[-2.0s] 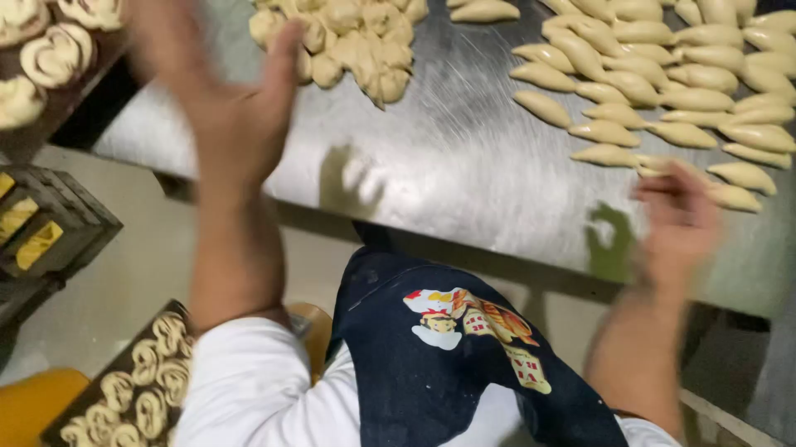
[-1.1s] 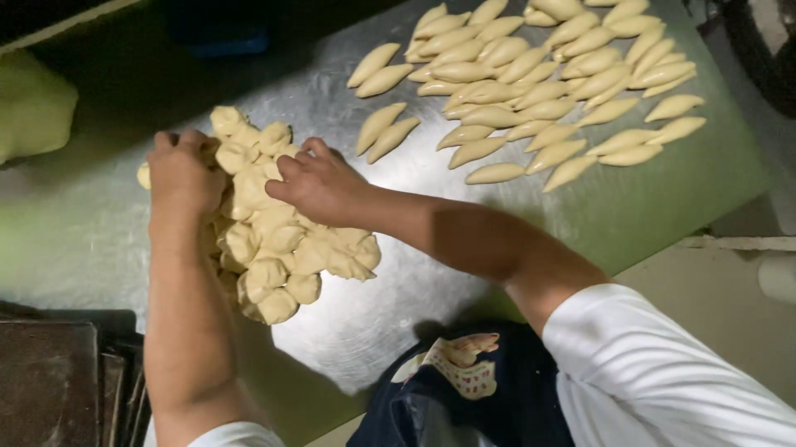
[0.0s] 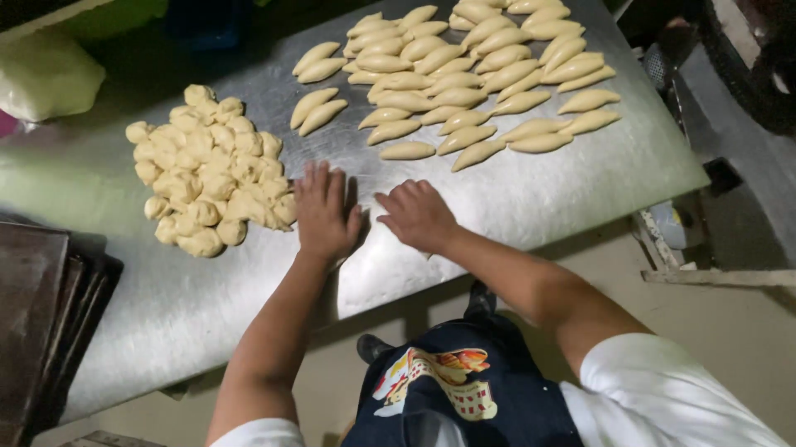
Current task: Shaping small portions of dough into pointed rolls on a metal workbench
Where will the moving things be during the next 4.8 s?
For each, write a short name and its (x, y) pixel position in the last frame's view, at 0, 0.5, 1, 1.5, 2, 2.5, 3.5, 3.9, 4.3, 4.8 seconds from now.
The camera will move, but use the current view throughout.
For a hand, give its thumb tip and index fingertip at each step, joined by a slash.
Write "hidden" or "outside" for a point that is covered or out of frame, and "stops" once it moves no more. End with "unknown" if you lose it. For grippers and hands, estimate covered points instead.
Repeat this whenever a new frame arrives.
pointed dough roll: hidden hidden hidden (355, 283) (348, 282) (348, 204) (435, 168) (453, 127) hidden hidden
pointed dough roll: (427, 253) (417, 257) (408, 260) (400, 263) (407, 260) (394, 225) (517, 107) (507, 74) hidden hidden
left hand: (361, 207)/(341, 170) (356, 249)/(342, 224) (366, 239)/(353, 199) (369, 292)/(363, 259) (348, 296)/(349, 269) (329, 140)/(293, 113) (436, 182)/(433, 159) (455, 139)/(427, 102) (230, 218)/(205, 205) (167, 200)/(146, 185)
right hand: (376, 218)/(375, 194) (392, 210)/(411, 211) (387, 246)/(375, 220) (393, 270)/(377, 247) (414, 250)/(420, 242) (357, 192)/(346, 148) (523, 114)/(528, 96) (516, 80)/(516, 53) (315, 145)/(306, 127) (176, 184)/(163, 180)

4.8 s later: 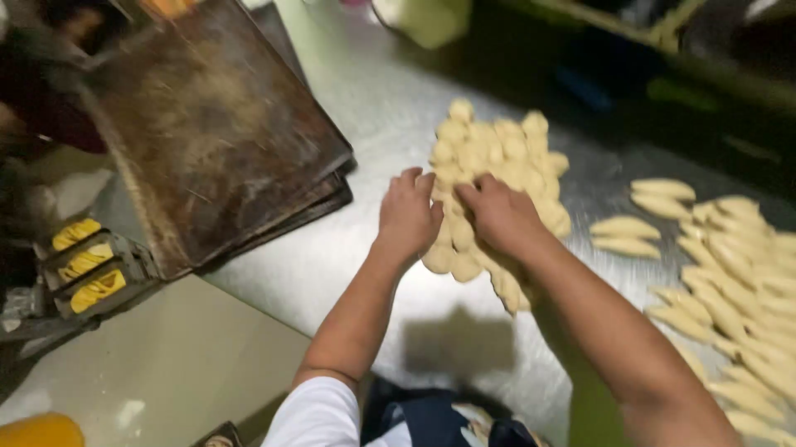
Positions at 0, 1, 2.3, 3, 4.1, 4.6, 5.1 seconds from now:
pointed dough roll: hidden hidden (568, 373) (548, 423) (514, 381) (592, 362) (650, 149)
pointed dough roll: hidden hidden (601, 390) outside (588, 438) (606, 361) (662, 141)
left hand: (438, 206)/(432, 178) (616, 369)/(609, 340) (597, 330)/(612, 295) (538, 428)/(545, 403) (516, 397)/(518, 374) (534, 382)/(514, 327) (499, 347)/(478, 313)
right hand: (469, 212)/(458, 196) (625, 405)/(635, 393) (577, 354)/(619, 303) outside outside/(592, 424) (568, 395)/(577, 344) (650, 166)/(673, 129)

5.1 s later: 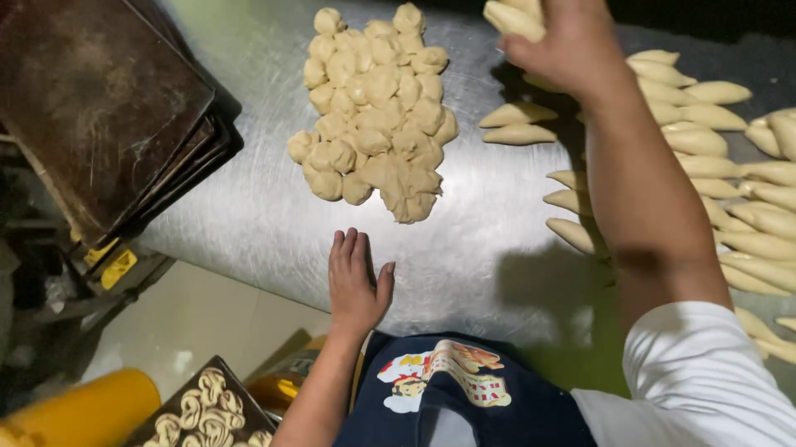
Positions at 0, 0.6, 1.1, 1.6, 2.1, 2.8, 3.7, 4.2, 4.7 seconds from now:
pointed dough roll: (512, 20) (499, 51) stops
pointed dough roll: (525, 6) (510, 34) stops
pointed dough roll: hidden hidden outside (459, 271) hidden hidden hidden (416, 320) (425, 312)
pointed dough roll: hidden hidden outside (470, 268) hidden hidden (481, 291) (493, 329) (489, 323)
left hand: (388, 265)/(361, 236) (384, 279)/(367, 247) (369, 282)/(368, 265) (448, 297)/(463, 265) (414, 296)/(423, 257) (436, 314)/(427, 271) (437, 288)/(437, 218) (415, 329)/(413, 308) (427, 334)/(424, 301)
right hand: (508, 40)/outside (401, 14)/(408, 12) outside (454, 287)/(470, 252) (521, 301)/(496, 267) (507, 287)/(542, 258) (468, 288)/(460, 243) (498, 347)/(482, 324) (484, 341)/(492, 307)

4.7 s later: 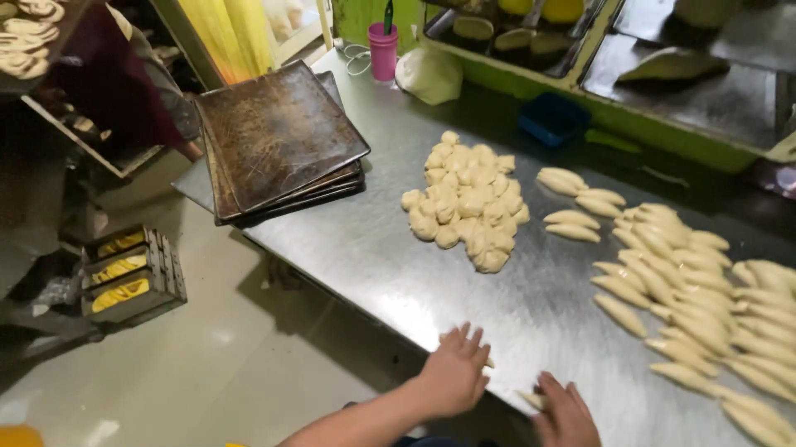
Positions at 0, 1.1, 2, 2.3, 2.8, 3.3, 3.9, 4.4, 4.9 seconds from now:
pointed dough roll: (483, 361) (482, 335) (606, 175) (616, 194) stops
pointed dough roll: (534, 400) (523, 359) (612, 172) (614, 186) stops
pointed dough roll: hidden hidden hidden hidden (512, 122) (495, 298) (521, 339) (526, 343) (510, 352)
pointed dough roll: hidden hidden hidden hidden hidden hidden hidden (546, 343) (529, 345)
left hand: (486, 379)/(487, 347) (494, 334)/(492, 307) (468, 304)/(449, 274) (461, 315)/(442, 289) (462, 311)/(445, 286) (491, 305)/(492, 286) (514, 340)/(510, 326) (528, 343)/(527, 332) (520, 331)/(518, 350)
right hand: (531, 413)/(542, 376) (541, 333)/(548, 321) (607, 181)/(618, 169) (503, 144)/(504, 135) (502, 128)/(513, 118) (502, 280)/(515, 274) (551, 309)/(566, 265) (532, 344)/(544, 303) (529, 335)/(537, 318)

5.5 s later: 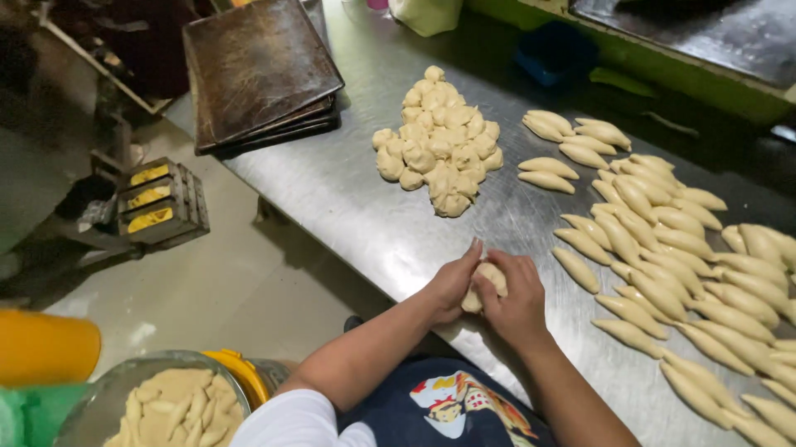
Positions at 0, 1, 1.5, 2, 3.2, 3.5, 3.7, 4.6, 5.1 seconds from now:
pointed dough roll: (478, 293) (377, 281) hidden hidden (407, 292) (430, 281) (443, 236) (408, 274) (481, 280)
pointed dough roll: (491, 281) (449, 299) hidden hidden (479, 338) (468, 331) (467, 292) (508, 315) (566, 102)
left hand: (489, 248)/(502, 270) (423, 274)/(436, 231) (430, 264)/(425, 245) (411, 275)/(425, 248) (393, 300)/(402, 287) (443, 281)/(431, 236) (446, 209)/(415, 171) (413, 286)/(414, 259) (479, 264)/(476, 260)
right hand: (475, 275)/(492, 249) (471, 256)/(506, 228) (471, 274)/(490, 270) (459, 308)/(471, 271) (509, 329)/(524, 339) (459, 337)/(478, 294) (463, 265)/(488, 221) (513, 326)/(533, 320) (571, 124)/(577, 109)

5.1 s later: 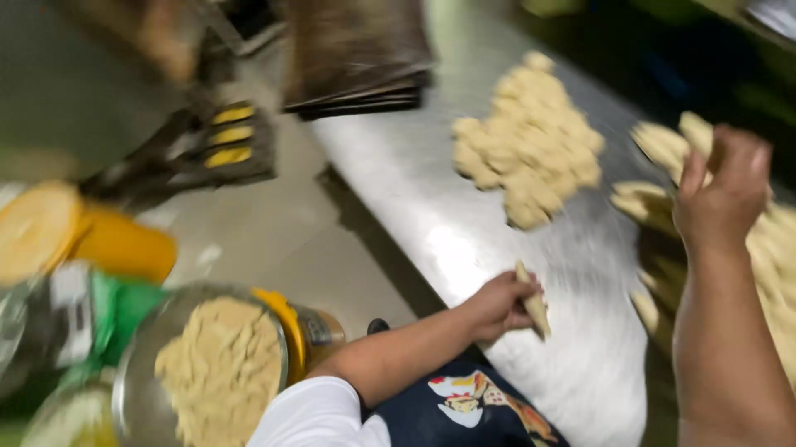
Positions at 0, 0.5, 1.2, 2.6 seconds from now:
pointed dough roll: (532, 300) (488, 290) (468, 228) (644, 196)
pointed dough roll: (698, 134) (637, 193) (637, 196) hidden
left hand: (535, 284)/(532, 278) (487, 277)/(489, 272) (468, 231)/(478, 215) (273, 111)/(270, 104)
right hand: (692, 158)/(706, 141) (611, 201)/(653, 194) (555, 204)/(574, 187) (643, 212)/(649, 212)

